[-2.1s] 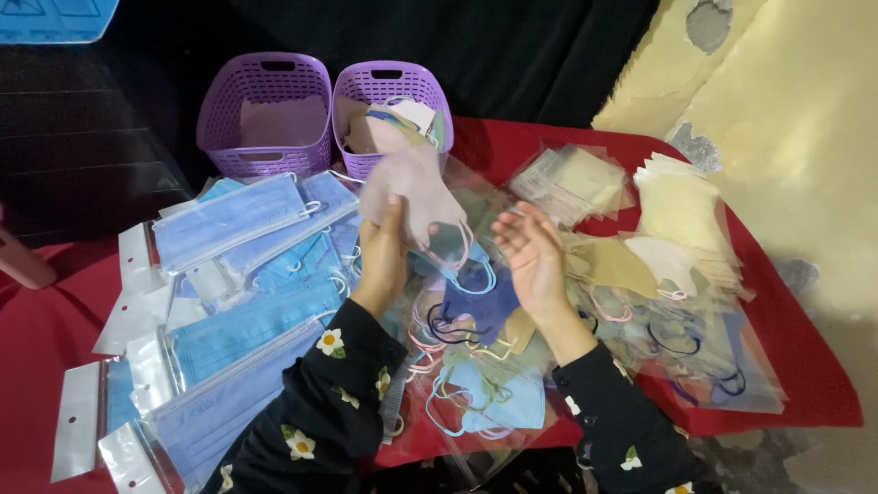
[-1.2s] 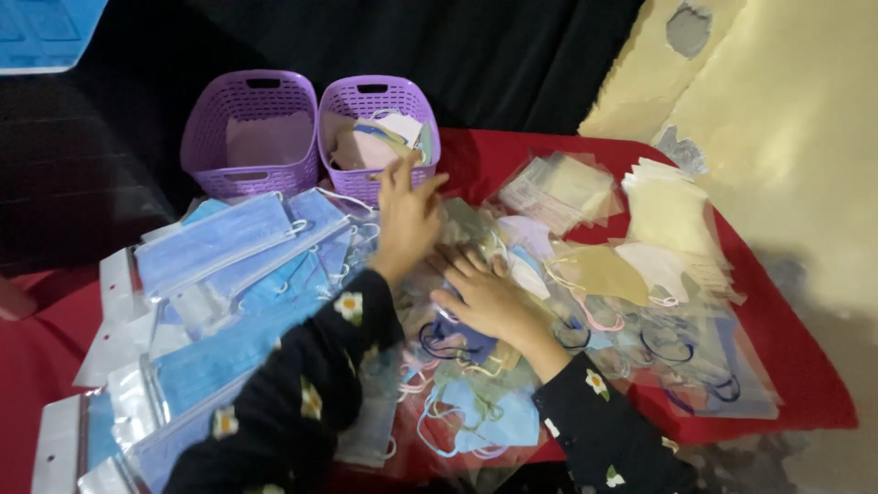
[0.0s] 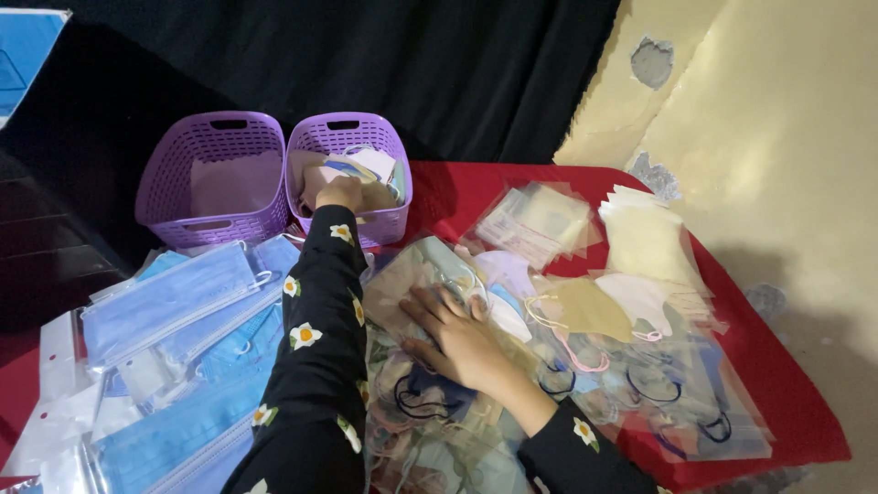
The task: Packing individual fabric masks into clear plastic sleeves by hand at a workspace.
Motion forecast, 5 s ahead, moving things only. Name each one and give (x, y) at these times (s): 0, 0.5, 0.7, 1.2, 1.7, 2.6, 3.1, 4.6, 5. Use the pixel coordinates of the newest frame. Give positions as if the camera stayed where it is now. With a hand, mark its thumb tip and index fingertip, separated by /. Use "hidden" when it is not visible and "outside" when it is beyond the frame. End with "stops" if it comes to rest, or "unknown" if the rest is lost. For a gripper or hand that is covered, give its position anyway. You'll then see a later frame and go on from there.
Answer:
pink fabric mask: (320, 181) (351, 110) (397, 133) (461, 351) (480, 303) (468, 338) (465, 335) (461, 333) (441, 327)
clear plastic sleeve: hidden hidden hidden hidden hidden hidden hidden (538, 226) (441, 212)
left hand: (355, 190)/(356, 192) (355, 136)/(353, 92) (388, 154)/(400, 115) (496, 294)/(483, 273) (448, 300)/(435, 256) (453, 315)/(456, 296) (451, 315)/(455, 298) (437, 312)/(439, 298) (430, 279)/(400, 243)
right hand: (404, 344)/(403, 306) (416, 342)/(413, 311) (413, 339)/(414, 309) (432, 338)/(437, 306) (486, 311)/(488, 296) (530, 259)/(542, 244) (535, 261)/(542, 247) (536, 253)/(542, 236) (460, 287)/(445, 260)

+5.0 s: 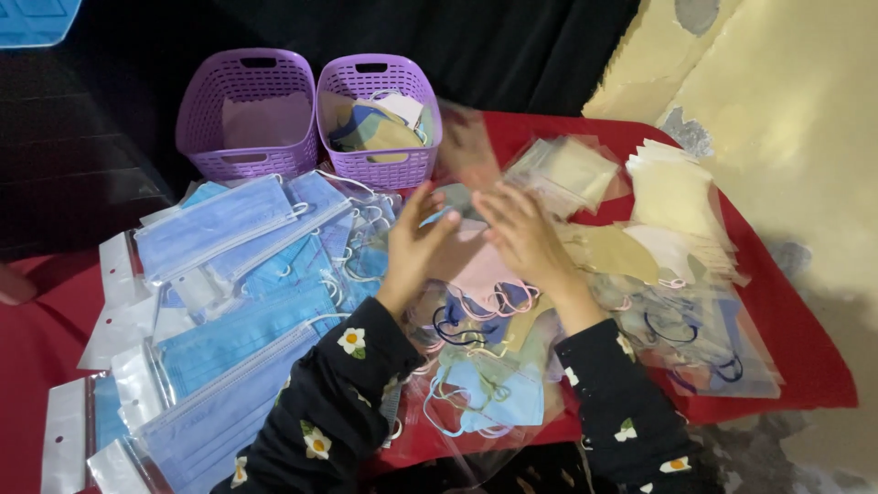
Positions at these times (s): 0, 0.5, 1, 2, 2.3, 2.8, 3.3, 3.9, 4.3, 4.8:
pink fabric mask: (475, 262) (475, 262) (475, 262) (471, 247) (482, 228) (467, 236) (469, 239) (464, 220) (462, 220) (455, 207)
clear plastic sleeve: (469, 154) (453, 225) (456, 228) (448, 233) (452, 226) (457, 227) (463, 218) (456, 194) stops
left hand: (457, 218)/(428, 183) (436, 206)/(410, 179) (419, 200)/(382, 173) (420, 203)/(391, 180) (419, 203)/(397, 183) (426, 207)/(404, 188) (446, 219)/(410, 172) (446, 221)/(400, 162) (446, 219)/(415, 163) (431, 208)/(396, 163)
right hand: (484, 231)/(471, 202) (463, 240)/(452, 215) (488, 226)/(487, 202) (493, 229)/(495, 226) (507, 211)/(508, 216) (490, 218)/(489, 217) (486, 214)/(481, 218) (490, 213)/(483, 213) (490, 216)/(481, 217) (480, 220)/(472, 206)

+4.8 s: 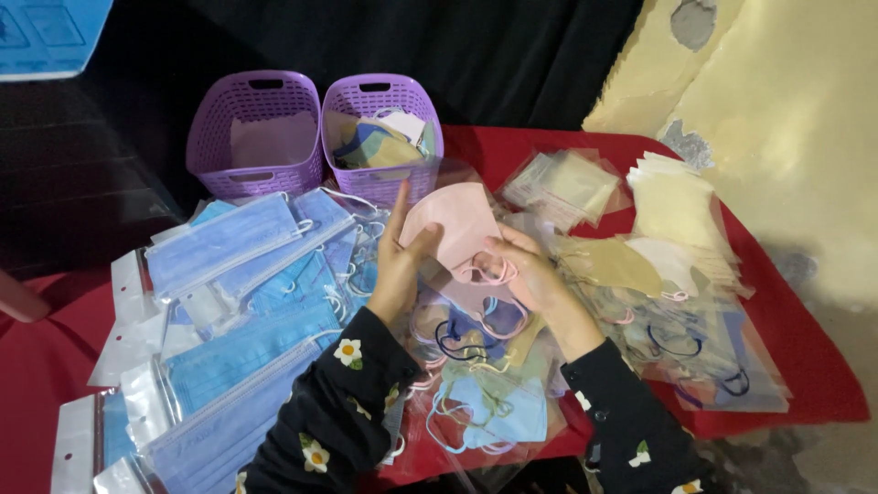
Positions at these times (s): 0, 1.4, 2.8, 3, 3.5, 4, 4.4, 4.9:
pink fabric mask: (456, 224) (467, 222) (474, 224) (478, 219) (470, 221) (469, 224) (478, 220) (420, 195)
clear plastic sleeve: (451, 207) (464, 211) (469, 198) (474, 199) (467, 203) (468, 205) (479, 207) (430, 202)
left hand: (433, 224)/(397, 180) (465, 243)/(461, 217) (484, 248)/(479, 231) (483, 253)/(478, 245) (487, 260)/(487, 245) (458, 227)/(464, 228) (467, 239)/(473, 234) (386, 213)/(396, 208)
right hand: (481, 235)/(473, 221) (484, 224)/(480, 223) (478, 230)/(480, 220) (494, 226)/(500, 214) (476, 235)/(469, 221) (476, 221)/(475, 226) (491, 217)/(478, 217) (499, 224)/(494, 193)

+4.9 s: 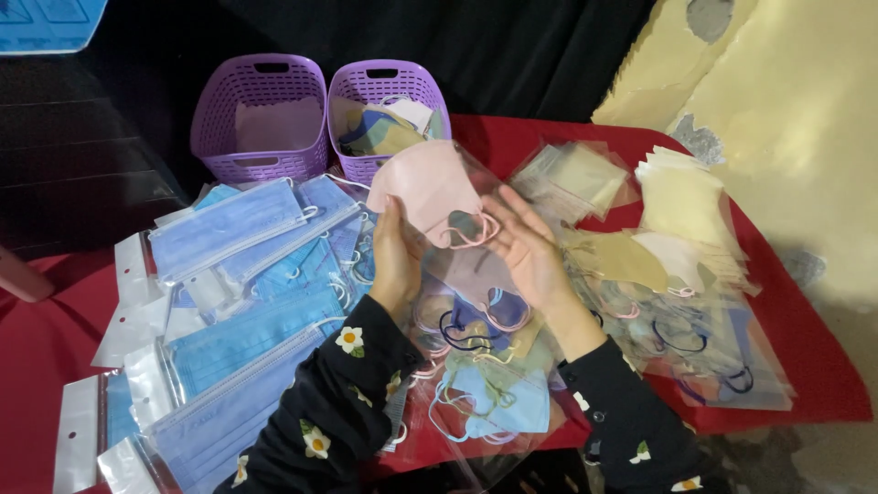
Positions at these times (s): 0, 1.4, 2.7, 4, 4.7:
pink fabric mask: (427, 187) (475, 251) (495, 248) (511, 230) (511, 230)
clear plastic sleeve: (436, 193) (474, 241) (491, 244) (510, 227) (510, 227)
tan fabric mask: (399, 139) (399, 139) (412, 140) (498, 268) (500, 272)
left hand: (391, 204)/(402, 199) (476, 239)/(470, 213) (391, 144)/(381, 140) (491, 279)/(488, 253) (491, 275)/(482, 256)
right hand: (507, 217)/(502, 186) (472, 280)/(471, 240) (499, 227)/(485, 207) (562, 213)/(569, 205) (573, 207)/(586, 193)

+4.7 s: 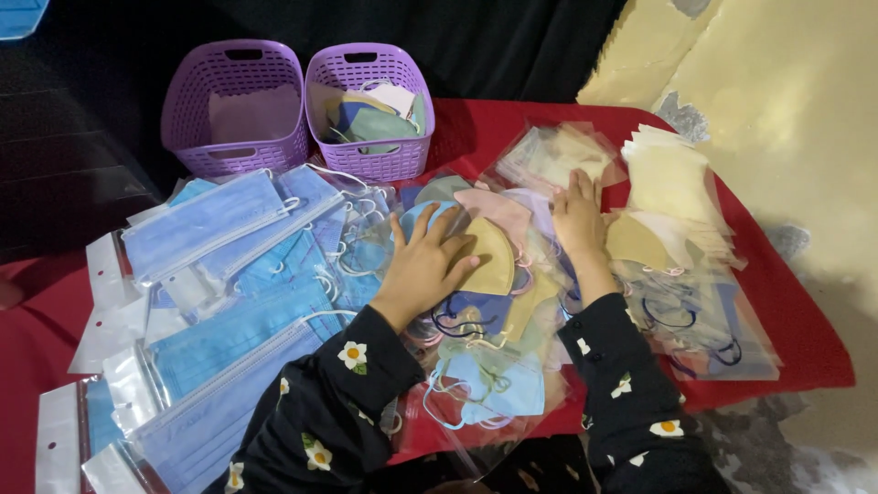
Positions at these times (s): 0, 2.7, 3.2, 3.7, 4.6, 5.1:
clear plastic sleeve: (560, 162) (467, 257) (467, 251) (461, 242) (458, 233) (450, 232)
left hand: (479, 261)/(470, 242) (460, 236)/(449, 216) (455, 229)/(443, 207) (442, 216)/(426, 192) (432, 209)/(407, 185) (428, 213)/(389, 185)

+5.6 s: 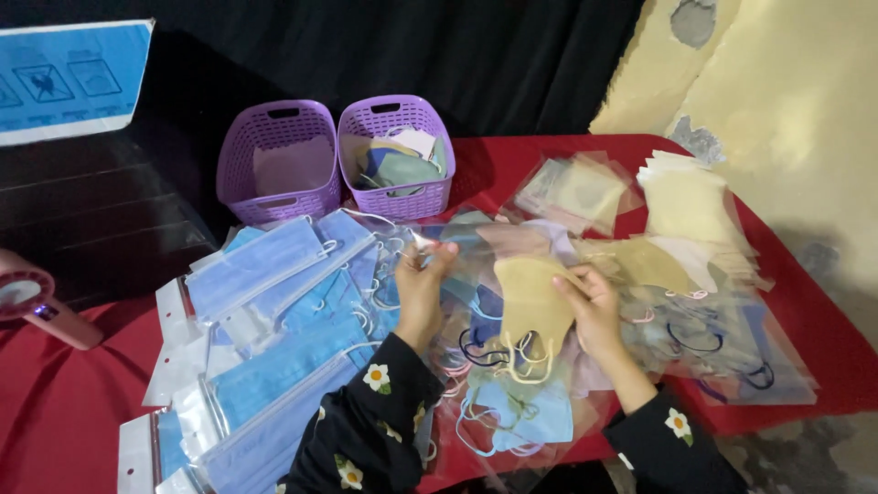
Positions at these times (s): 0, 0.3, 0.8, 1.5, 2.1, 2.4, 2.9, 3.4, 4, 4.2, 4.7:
clear plastic sleeve: (480, 268) (502, 273) (519, 281) stops
left hand: (455, 244)/(440, 244) (486, 262)/(472, 249) (505, 280)/(490, 247) (497, 273)/(483, 243) (494, 274)/(481, 245) (495, 274)/(481, 247) (500, 278)/(485, 244) (502, 281)/(488, 247) (500, 282)/(488, 247) (506, 287)/(495, 251) (507, 285)/(495, 246)
right hand: (559, 276)/(566, 275) (558, 273)/(561, 273) (550, 279)/(565, 278) (553, 278)/(545, 285) (550, 277)/(543, 291) (547, 279)/(542, 295) (548, 277)/(539, 286) (547, 274)/(538, 283) (547, 275)/(539, 286) (545, 273)/(538, 284) (547, 285)/(545, 273)

